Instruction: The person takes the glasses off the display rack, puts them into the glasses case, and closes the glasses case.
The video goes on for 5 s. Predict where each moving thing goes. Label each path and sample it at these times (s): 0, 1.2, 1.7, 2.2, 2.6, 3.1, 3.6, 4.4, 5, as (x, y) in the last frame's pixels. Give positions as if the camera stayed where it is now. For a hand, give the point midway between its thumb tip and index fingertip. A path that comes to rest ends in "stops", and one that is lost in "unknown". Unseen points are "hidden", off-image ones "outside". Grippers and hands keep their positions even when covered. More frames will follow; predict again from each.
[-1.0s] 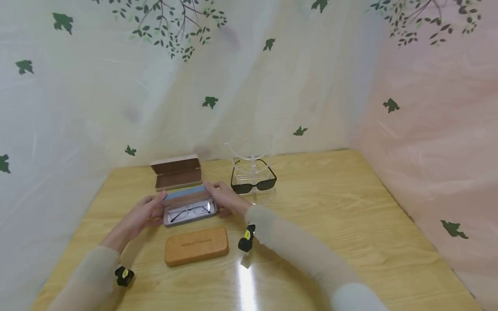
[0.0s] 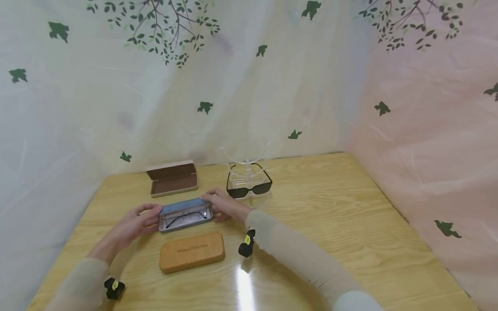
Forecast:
left hand: (159, 206) (167, 211) (188, 191) (221, 172) (228, 175) (228, 181) (230, 184) (235, 187) (236, 189)
right hand: (203, 196) (207, 204) (227, 201) (273, 172) (273, 174) (270, 178) (268, 182) (269, 182) (272, 185)

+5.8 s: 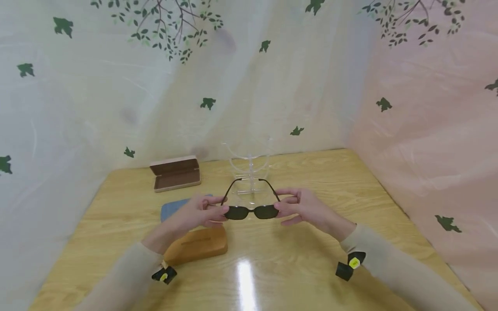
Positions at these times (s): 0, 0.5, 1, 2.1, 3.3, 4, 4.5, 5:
black sunglasses: (251, 211) (246, 216) (242, 215) stops
left hand: (229, 205) (221, 210) (216, 209) stops
right hand: (276, 199) (271, 203) (266, 201) (260, 199) (261, 197) (259, 199) (256, 206) (256, 208)

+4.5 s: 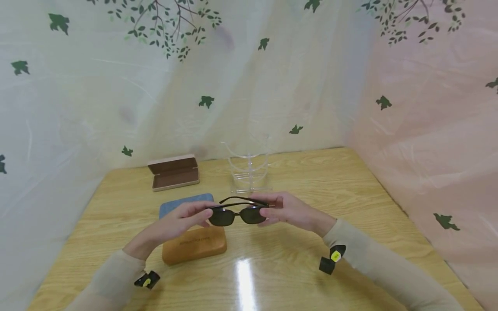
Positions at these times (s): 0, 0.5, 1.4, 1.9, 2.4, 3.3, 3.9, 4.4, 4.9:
black sunglasses: (237, 214) (238, 215) (226, 207) (202, 192) (179, 177) (175, 173) (175, 175) stops
left hand: (216, 212) (216, 211) (204, 202) (180, 188) (158, 175) (155, 174) (156, 175) (159, 176) (150, 167)
right hand: (255, 205) (255, 207) (249, 200) (229, 185) (203, 170) (196, 168) (196, 169) (197, 169) (199, 157)

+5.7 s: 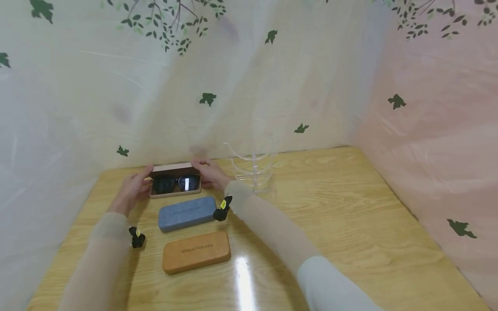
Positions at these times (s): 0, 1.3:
left hand: (150, 169) (156, 183)
right hand: (193, 163) (198, 177)

